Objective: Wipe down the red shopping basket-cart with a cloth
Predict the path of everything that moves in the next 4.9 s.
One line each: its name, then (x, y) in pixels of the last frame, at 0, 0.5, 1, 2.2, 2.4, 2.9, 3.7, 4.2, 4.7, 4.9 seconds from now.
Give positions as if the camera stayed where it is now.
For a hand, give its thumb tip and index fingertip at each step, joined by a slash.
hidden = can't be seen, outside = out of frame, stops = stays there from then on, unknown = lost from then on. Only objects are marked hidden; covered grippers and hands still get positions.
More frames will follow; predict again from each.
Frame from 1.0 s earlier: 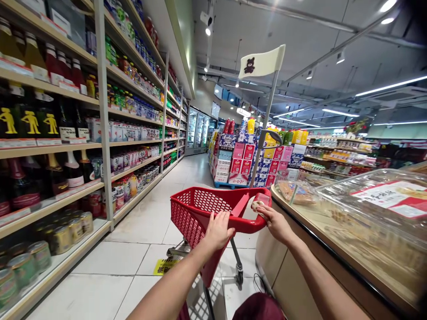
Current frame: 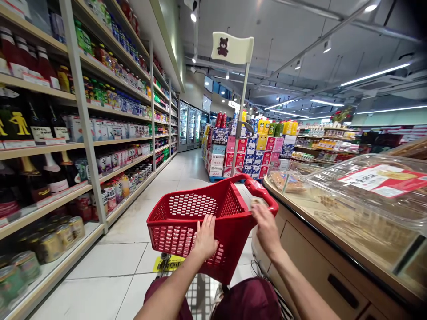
small off-white cloth: (256, 204) (264, 207) (251, 219) (239, 206) (257, 201) (243, 205) (253, 206) (265, 199) (274, 199) (253, 218)
left hand: (214, 241)/(214, 216) (219, 239)/(218, 215) (206, 239)/(207, 217) (205, 244)/(208, 220) (204, 246)/(208, 220) (204, 245)/(208, 221) (202, 245)/(207, 220) (216, 242)/(218, 219) stops
right hand: (253, 216)/(246, 205) (261, 233)/(258, 218) (253, 239)/(248, 225) (246, 217)/(237, 207) (252, 217)/(243, 206) (243, 222)/(236, 209) (259, 220)/(254, 207) (265, 215)/(259, 201) (270, 220)/(269, 205) (257, 231)/(252, 218)

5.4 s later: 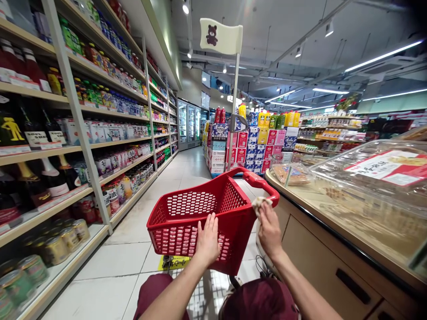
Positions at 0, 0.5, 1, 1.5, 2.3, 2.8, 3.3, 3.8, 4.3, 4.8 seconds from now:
red shopping basket-cart with bear flag: (202, 224) (201, 225) (201, 226) (203, 224) (205, 225) (206, 226) (207, 223) (211, 217) (214, 216) (215, 213)
small off-white cloth: (261, 204) (266, 198) (248, 201) (243, 201) (227, 206) (209, 214) (197, 215) (211, 224) (200, 221) (197, 220)
right hand: (260, 226)/(256, 212) (267, 216)/(263, 201) (256, 213)/(246, 200) (244, 216)/(237, 205) (230, 219)/(223, 208) (217, 226)/(208, 214) (199, 230)/(192, 217) (221, 224)/(216, 218) (225, 222)/(220, 214) (228, 219)/(223, 212)

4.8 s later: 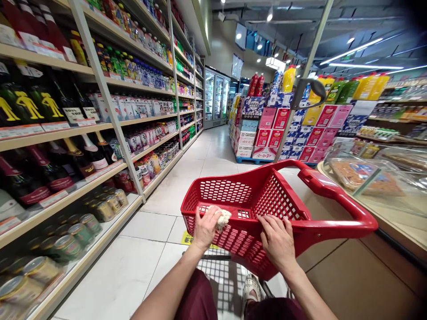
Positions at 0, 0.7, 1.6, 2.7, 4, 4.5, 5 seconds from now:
small off-white cloth: (223, 219) (229, 219) (259, 218) (266, 217) (231, 215) (217, 213) (209, 212)
left hand: (213, 222)/(221, 213) (224, 222)/(230, 214) (250, 219)/(256, 212) (261, 217)/(266, 209) (222, 219)/(228, 209) (206, 219)/(214, 209) (201, 216)/(208, 205)
right hand: (265, 229)/(257, 217) (267, 224)/(262, 214) (283, 221)/(276, 208) (298, 222)/(291, 205) (260, 222)/(254, 212) (261, 222)/(254, 212) (271, 219)/(264, 210)

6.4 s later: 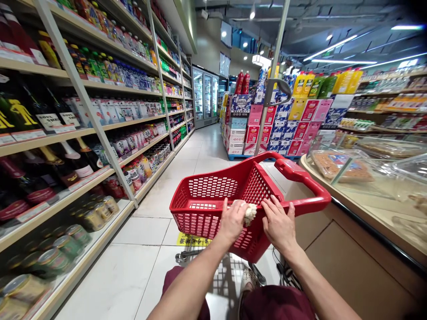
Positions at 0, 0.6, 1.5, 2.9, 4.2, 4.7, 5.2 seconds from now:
small off-white cloth: (250, 212) (265, 209) (213, 212) (189, 212) (266, 209) (272, 208) (272, 207)
left hand: (243, 213)/(247, 205) (255, 214)/(261, 204) (209, 216)/(212, 206) (185, 215)/(192, 202) (261, 210)/(265, 202) (267, 210)/(272, 201) (269, 209)/(274, 202)
right hand: (268, 214)/(261, 203) (281, 217)/(275, 200) (253, 218)/(247, 206) (249, 215)/(244, 204) (277, 214)/(272, 199) (278, 214)/(273, 197) (277, 217)/(271, 199)

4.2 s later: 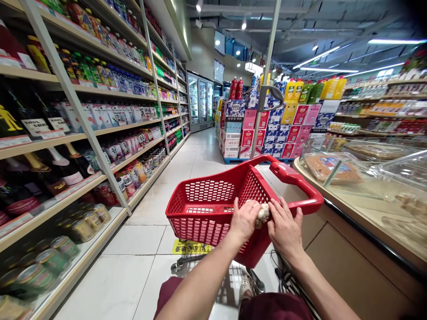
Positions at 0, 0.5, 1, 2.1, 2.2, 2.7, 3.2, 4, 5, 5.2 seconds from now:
red shopping basket-cart with bear flag: (225, 213) (224, 214) (224, 214) (224, 218) (223, 218) (221, 226) (226, 234) (227, 238) stops
small off-white cloth: (263, 213) (269, 213) (268, 211) (212, 218) (212, 217) (183, 220) (179, 227) (197, 230) (215, 233) (223, 232)
left hand: (258, 214)/(262, 207) (264, 215)/(269, 206) (266, 214)/(271, 206) (204, 222)/(208, 212) (203, 223)/(207, 213) (178, 227)/(184, 214) (173, 234)/(181, 219) (190, 233)/(197, 220) (210, 235)/(216, 223) (219, 232)/(224, 222)
right hand: (274, 218)/(269, 204) (275, 219)/(269, 201) (274, 222)/(268, 204) (240, 226)/(235, 211) (235, 226)/(230, 211) (235, 232)/(231, 216) (241, 240)/(236, 223) (244, 242)/(238, 223) (256, 245)/(248, 224) (258, 246)/(250, 225)

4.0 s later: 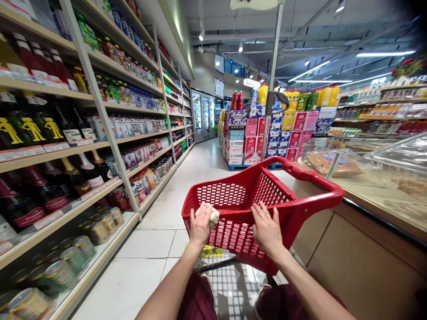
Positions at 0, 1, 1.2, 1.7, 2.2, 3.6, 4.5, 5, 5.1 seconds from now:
small off-white cloth: (213, 216) (229, 217) (237, 216) (256, 215) (244, 211) (244, 229) (200, 239) (217, 216) (221, 212)
left hand: (206, 218)/(212, 207) (225, 219)/(230, 209) (233, 216)/(237, 208) (247, 213)/(252, 205) (230, 224)/(225, 208) (197, 236)/(195, 217) (175, 250)/(176, 234) (194, 243)/(195, 225) (199, 243)/(200, 224)
right hand: (256, 223)/(250, 207) (267, 224)/(259, 207) (269, 224)/(260, 207) (276, 222)/(267, 206) (245, 213)/(240, 209) (239, 238)/(234, 237) (198, 247)/(191, 243) (217, 234)/(207, 228) (222, 232)/(212, 224)

